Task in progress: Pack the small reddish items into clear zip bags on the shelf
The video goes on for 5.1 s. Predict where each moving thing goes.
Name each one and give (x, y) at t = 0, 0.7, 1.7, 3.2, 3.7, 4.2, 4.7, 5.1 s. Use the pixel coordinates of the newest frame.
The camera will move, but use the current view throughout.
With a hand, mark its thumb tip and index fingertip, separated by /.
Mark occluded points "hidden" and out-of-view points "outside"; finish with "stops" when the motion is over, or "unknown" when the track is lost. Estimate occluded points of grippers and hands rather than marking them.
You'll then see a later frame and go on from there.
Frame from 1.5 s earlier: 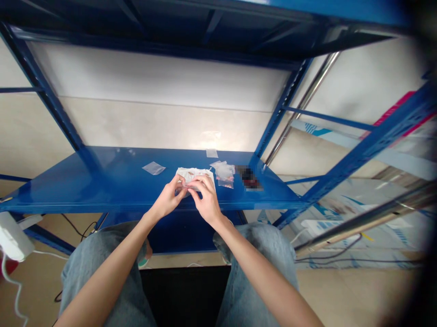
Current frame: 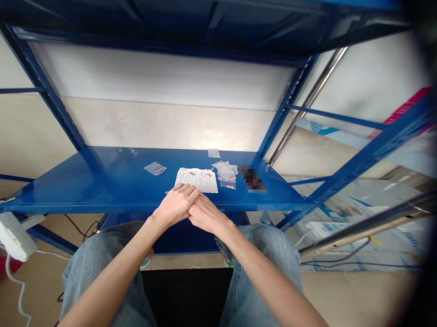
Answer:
clear zip bag: hidden (177, 190) (187, 208) (182, 206) stops
small reddish item: (208, 174) (208, 174) (195, 187) hidden hidden hidden hidden hidden
left hand: (193, 201)/(197, 199) (181, 186)/(184, 185) (204, 199)/(202, 201) (198, 195)/(195, 198) (197, 194)/(194, 197) (197, 197)/(196, 201) (191, 189)/(192, 194) (190, 187)/(194, 190)
right hand: (187, 207)/(179, 205) (208, 174)/(206, 174) (193, 189)/(192, 190) (201, 171)/(200, 172) (199, 164)/(199, 165) (185, 187)/(187, 190) (208, 171)/(205, 172) (210, 173)/(209, 174)

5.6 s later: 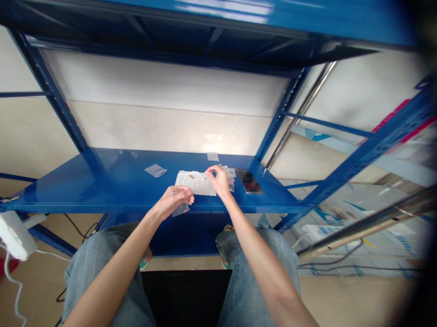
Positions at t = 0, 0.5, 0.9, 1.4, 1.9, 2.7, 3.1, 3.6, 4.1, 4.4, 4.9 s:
clear zip bag: (180, 206) (178, 204) (195, 194) (194, 199) (195, 195) (196, 200) (197, 204) (193, 201) (195, 201) (195, 199) (197, 202)
left hand: (194, 192)/(193, 196) (193, 193)/(192, 195) (201, 203)/(205, 201) (193, 185)/(193, 193) (188, 182)/(189, 188) (186, 182)/(187, 191) (192, 187)/(192, 199) (192, 188)/(191, 195) (189, 186)/(189, 194) (188, 184)/(189, 191) (192, 188)/(193, 192)
right hand: (206, 171)/(206, 173) (182, 185)/(181, 190) (200, 178)/(201, 178) (196, 187)/(197, 185) (196, 184)/(196, 191) (196, 184)/(201, 195) (195, 188)/(195, 197) stops

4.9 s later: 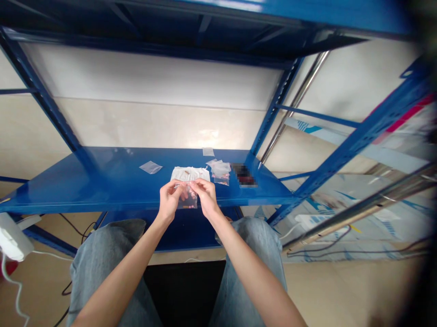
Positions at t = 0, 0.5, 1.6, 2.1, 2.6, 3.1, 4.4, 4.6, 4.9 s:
clear zip bag: (188, 195) (191, 187) (223, 166) (220, 169) stops
clear zip bag: (151, 167) (151, 167) (157, 164) (172, 175) (182, 182) (185, 187) (175, 184) (168, 192) (175, 194)
left hand: (186, 183)/(187, 187) (177, 177)/(185, 183) (160, 166)/(163, 167) (175, 176)/(181, 174) (182, 182)/(183, 181) (189, 189)/(191, 188) (181, 183)/(182, 182) (179, 176)/(181, 180) (181, 179)/(186, 179)
right hand: (190, 182)/(190, 189) (201, 173)/(198, 180) (206, 166)/(204, 167) (198, 169)/(196, 170) (191, 177)/(188, 178) (189, 181)/(188, 182) (201, 177)/(193, 176) (206, 172)/(201, 165) (193, 172)/(192, 172)

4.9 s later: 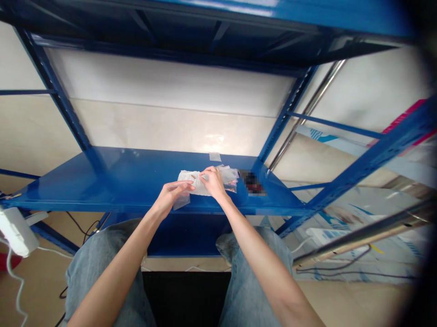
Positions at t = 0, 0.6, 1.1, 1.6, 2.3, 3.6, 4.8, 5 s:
clear zip bag: (182, 199) (185, 202) (189, 191) (189, 197) (181, 192) (180, 205) (178, 199) (178, 200)
left hand: (188, 184)/(193, 184) (188, 182)/(195, 186) (192, 192)/(196, 185) (194, 195)/(196, 191) (191, 188)/(193, 186) (191, 189)/(191, 186) (188, 184)/(188, 186) (191, 187)/(190, 189)
right hand: (200, 177)/(198, 176) (195, 177)/(195, 179) (199, 181)/(199, 181) (191, 193)/(192, 193) (200, 175)/(195, 173) (206, 179)/(199, 177) (189, 181)/(184, 183) (189, 179)/(186, 182)

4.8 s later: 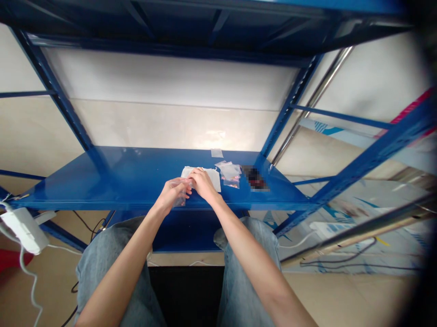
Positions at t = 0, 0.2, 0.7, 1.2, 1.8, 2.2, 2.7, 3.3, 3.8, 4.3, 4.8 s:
clear zip bag: (180, 196) (181, 198) (182, 196) (184, 195) (186, 197) (207, 192) (193, 193) (196, 196) (197, 199) stops
small reddish item: hidden hidden hidden (196, 176) (191, 185) hidden hidden hidden hidden hidden hidden
left hand: (190, 182)/(190, 183) (193, 185)/(192, 186) (197, 188)/(190, 190) (198, 191)/(191, 192) (201, 192)/(198, 193) (209, 202)/(210, 198) (189, 179)/(191, 186) (191, 182)/(191, 188) (196, 185)/(196, 191) stops
right hand: (191, 179)/(186, 181) (191, 177)/(188, 179) (194, 178)/(192, 181) (194, 176)/(193, 177) (190, 185)/(188, 186) (205, 176)/(206, 180) (199, 181)/(201, 183) (203, 182)/(205, 193) (199, 186)/(201, 195) stops

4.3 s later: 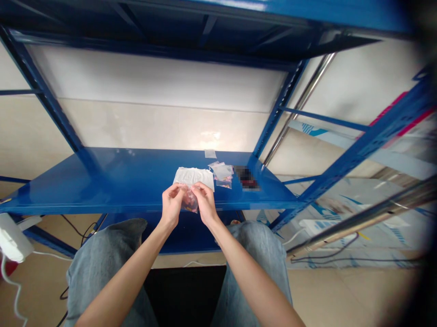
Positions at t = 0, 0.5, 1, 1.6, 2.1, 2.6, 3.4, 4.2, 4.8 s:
clear zip bag: (190, 200) (189, 200) (222, 182) (226, 171) (225, 168) (225, 168) (222, 170) (222, 176) (196, 188)
left hand: (187, 186)/(188, 190) (187, 186)/(188, 192) (178, 187)/(182, 196) (196, 206)/(193, 213) (185, 209)/(184, 216) (175, 205)/(171, 211) (172, 201)/(171, 200) (172, 204)/(177, 205) (187, 189)/(187, 193)
right hand: (191, 186)/(193, 193) (191, 188)/(195, 194) (220, 171)/(220, 174) (234, 168)/(233, 162) (227, 181)/(232, 187) (225, 181)/(232, 190) (223, 178)/(220, 169) (225, 177)/(219, 174) (207, 181)/(201, 181)

